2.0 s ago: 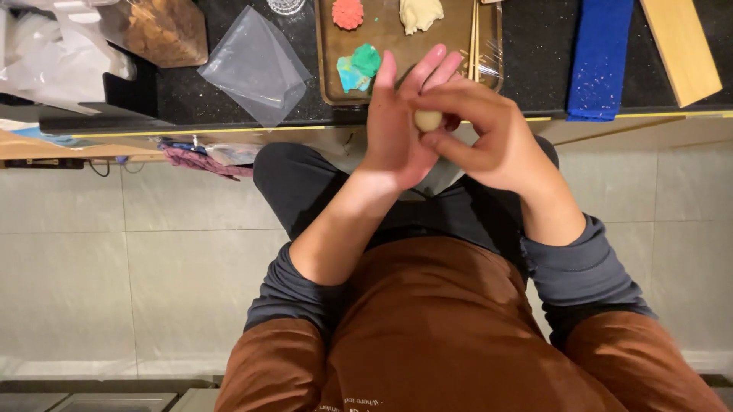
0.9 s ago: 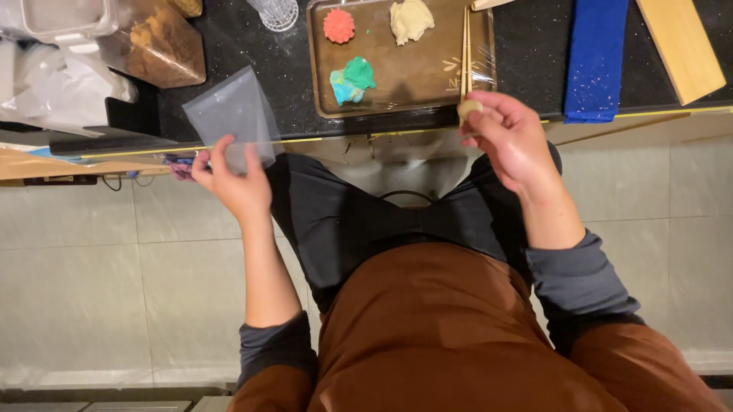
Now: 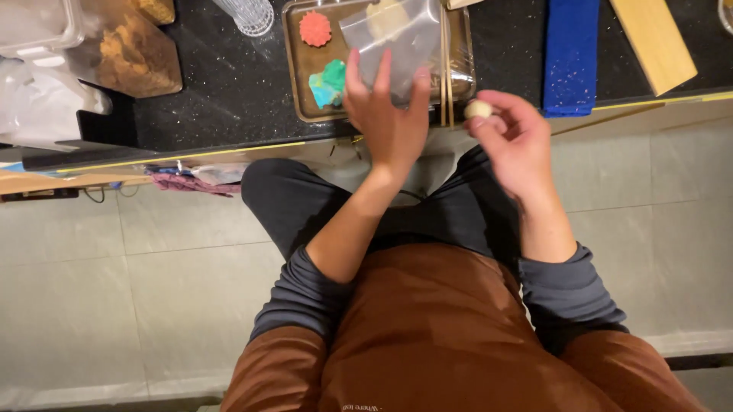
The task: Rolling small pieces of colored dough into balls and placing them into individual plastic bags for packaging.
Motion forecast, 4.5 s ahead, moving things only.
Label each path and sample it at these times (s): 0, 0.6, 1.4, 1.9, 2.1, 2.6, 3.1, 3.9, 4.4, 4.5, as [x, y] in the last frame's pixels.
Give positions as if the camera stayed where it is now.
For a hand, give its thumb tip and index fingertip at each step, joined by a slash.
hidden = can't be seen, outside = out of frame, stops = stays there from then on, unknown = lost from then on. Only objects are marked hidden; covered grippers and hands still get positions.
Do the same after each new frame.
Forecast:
small cream dough piece: [479, 110] [414, 85] [405, 78] [401, 75] stops
clear plastic bag: [393, 46] [413, 44] [403, 60] [402, 43] stops
small round cream-colored press: hidden hidden hidden hidden hidden hidden outside [397, 67] hidden hidden
left hand: [424, 76]/[392, 51] [410, 48]/[397, 38] [413, 112]/[406, 86] [406, 111]/[393, 97] [404, 110]/[396, 93] [398, 103]/[400, 83] [396, 106]/[390, 95] [398, 102]/[398, 78] stops
right hand: [473, 119]/[479, 96] [410, 97]/[407, 73] [488, 87]/[489, 69] [440, 52]/[437, 43] [425, 22]/[432, 20] outside [397, 20]/outside [412, 87]/[389, 49] stops

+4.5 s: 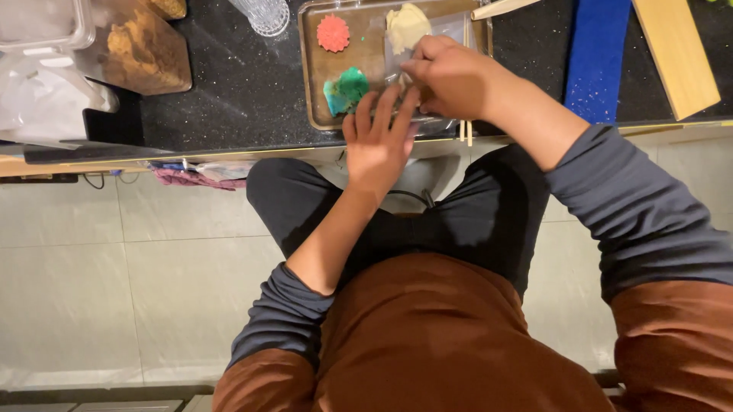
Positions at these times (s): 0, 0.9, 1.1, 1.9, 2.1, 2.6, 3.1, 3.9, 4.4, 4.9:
small cream dough piece: [416, 89] [416, 89] [416, 89] [416, 89] [416, 89] [421, 74] [438, 76] [452, 97] [449, 99] [462, 93]
clear plastic bag: [428, 64] [428, 64] [428, 64] [428, 64] [428, 64] [440, 68] [464, 84] [469, 101] [473, 100] [481, 94]
small round cream-colored press: hidden hidden hidden [504, 42] [521, 61] stops
left hand: [413, 120]/[411, 97] [403, 126]/[415, 91] [410, 129]/[417, 89] [404, 133]/[401, 111] [402, 129]/[403, 114] [418, 108]/[423, 94] [400, 96]/[427, 75] [427, 138]/[407, 73] [438, 138]/[408, 75] [446, 130]/[422, 78]
right hand: [428, 106]/[404, 64] [427, 97]/[408, 69] [425, 96]/[408, 67] [498, 67]/[506, 27] [521, 83]/[525, 36] [470, 58]/[474, 65] [508, 79]/[490, 80] [535, 92]/[514, 66] [518, 59]/[523, 75] [558, 30]/[544, 56]

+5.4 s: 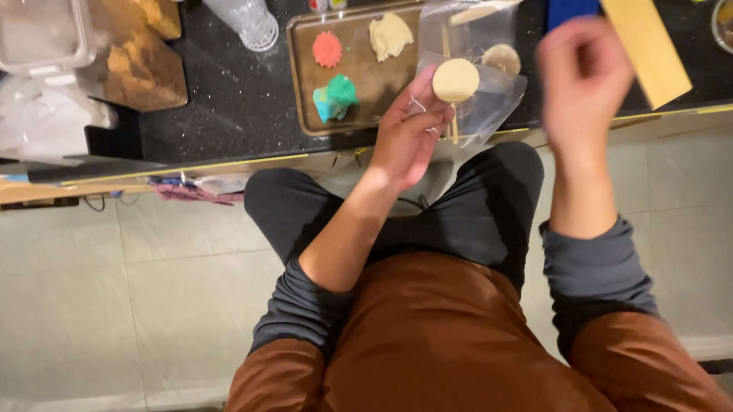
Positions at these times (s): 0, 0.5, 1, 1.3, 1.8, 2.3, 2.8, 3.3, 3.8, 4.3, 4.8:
small cream dough piece: [456, 80] [510, 70] [675, 58] [542, 106] [513, 107] [421, 99] [413, 95] stops
clear plastic bag: [472, 80] [480, 80] [590, 29] [518, 33] [559, 11] [501, 18] stops
green dough lump: [341, 90] [341, 90] [341, 90] [341, 90] [341, 90] [341, 90] [338, 96] [336, 94] [329, 89] [322, 93] [326, 88]
left hand: [445, 117]/[435, 71] [475, 99]/[482, 62] [540, 9]/outside [494, 43]/outside [522, 10]/outside [359, 103]/[327, 72] [348, 116]/[331, 89] [346, 122]/[329, 80] [325, 92]/[326, 71] [315, 90]/[317, 72] [323, 93]/[319, 73]
right hand: [545, 41]/[551, 37] [498, 87]/[500, 57] [681, 69]/[680, 50] [552, 109]/[555, 95] [521, 112]/[520, 97] [435, 108]/[420, 91] [410, 105]/[404, 86] [347, 101]/[342, 90] [356, 83]/[354, 61] [353, 88]/[350, 78] [343, 97]/[347, 65]

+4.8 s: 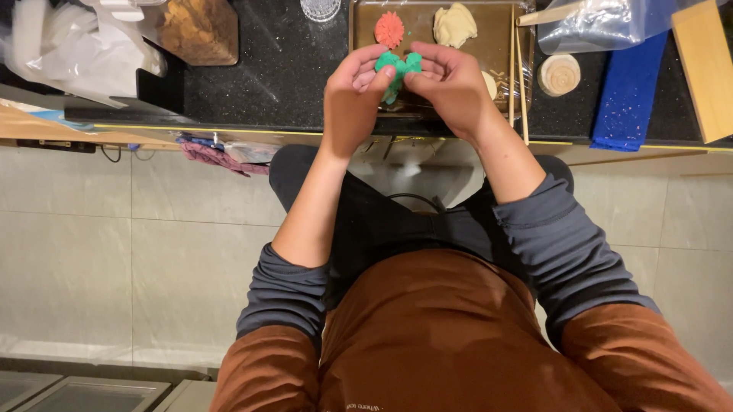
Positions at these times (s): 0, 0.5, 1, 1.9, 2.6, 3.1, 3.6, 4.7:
green dough lump: [391, 66] [393, 68] [364, 61] [374, 60] [372, 66] [371, 77] [361, 58] [364, 78]
blue-green marbled dough lump: [383, 88] [383, 88] [383, 88] [385, 80] [399, 79] [404, 69] [399, 71] [385, 88]
left hand: [389, 70]/[387, 50] [389, 71]/[389, 50] [365, 66]/[361, 45] [390, 100]/[370, 44] [391, 96]/[377, 76] [397, 93]/[384, 55] [400, 85]/[397, 64] [350, 85]/[372, 66]
right hand: [405, 78]/[412, 47] [406, 70]/[401, 62] [426, 59]/[414, 58] [404, 78]/[401, 63] [414, 85]/[410, 66] [411, 74]/[406, 60] [407, 81]/[403, 67] [412, 77]/[406, 58]

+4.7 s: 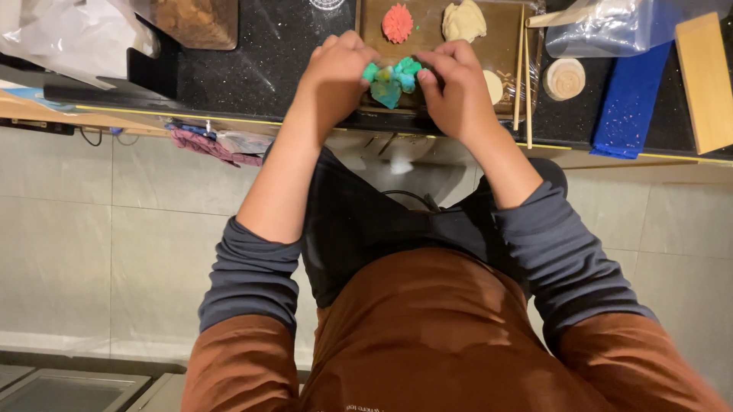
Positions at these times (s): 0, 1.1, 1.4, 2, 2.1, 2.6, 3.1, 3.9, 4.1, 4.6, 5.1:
green dough lump: [371, 72] [402, 57] [417, 65] [372, 65] [377, 63] stops
blue-green marbled dough lump: [393, 84] [408, 82] stops
small green dough piece: hidden [429, 54] [437, 65] [443, 69] [444, 67] [438, 72] [433, 65] [436, 70] [435, 65] [447, 67] [408, 68]
left hand: [354, 78]/[379, 59] [399, 68]/[404, 41] [408, 76]/[420, 55] [372, 66]/[372, 50] [376, 67]/[380, 53] [447, 87]/[442, 52] [435, 76]/[436, 56] [344, 35]/[351, 37] [357, 22]/[367, 30] [429, 58]/[446, 76] [397, 42]/[409, 35]
right hand: [420, 73]/[415, 53] [425, 65]/[422, 46] [420, 61]/[419, 61] [447, 55]/[435, 46] [449, 56]/[434, 48] [442, 54]/[433, 51] [446, 60]/[431, 49] [448, 66]/[433, 58] [450, 71]/[439, 53] [439, 70]/[445, 52] [436, 67]/[420, 34]

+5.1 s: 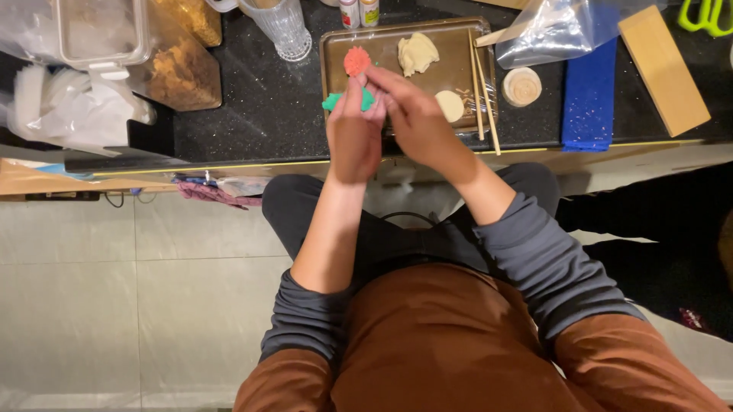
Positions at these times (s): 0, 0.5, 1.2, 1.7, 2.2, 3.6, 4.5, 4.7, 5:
small cream dough piece: [449, 106] [449, 106] [449, 106] [449, 106] [449, 106] [449, 106] [455, 105] [462, 108] [442, 134]
small green dough piece: [366, 101] [364, 111] hidden hidden hidden [391, 133] [511, 152] [512, 129] [483, 139]
left hand: [352, 81]/[367, 72] [347, 83]/[373, 76] [306, 88]/[339, 48] [352, 79]/[380, 47] [366, 81]/[389, 52] [346, 87]/[405, 71] [457, 122]/[441, 95] [468, 121]/[450, 95] [452, 145]/[437, 120]
right hand: [389, 97]/[369, 71] [367, 115]/[359, 102] [304, 165]/[285, 94] [339, 101]/[327, 36] [320, 143]/[302, 75] [391, 144]/[381, 122] [507, 137]/[503, 126] [487, 121]/[491, 107] [455, 135]/[456, 127]

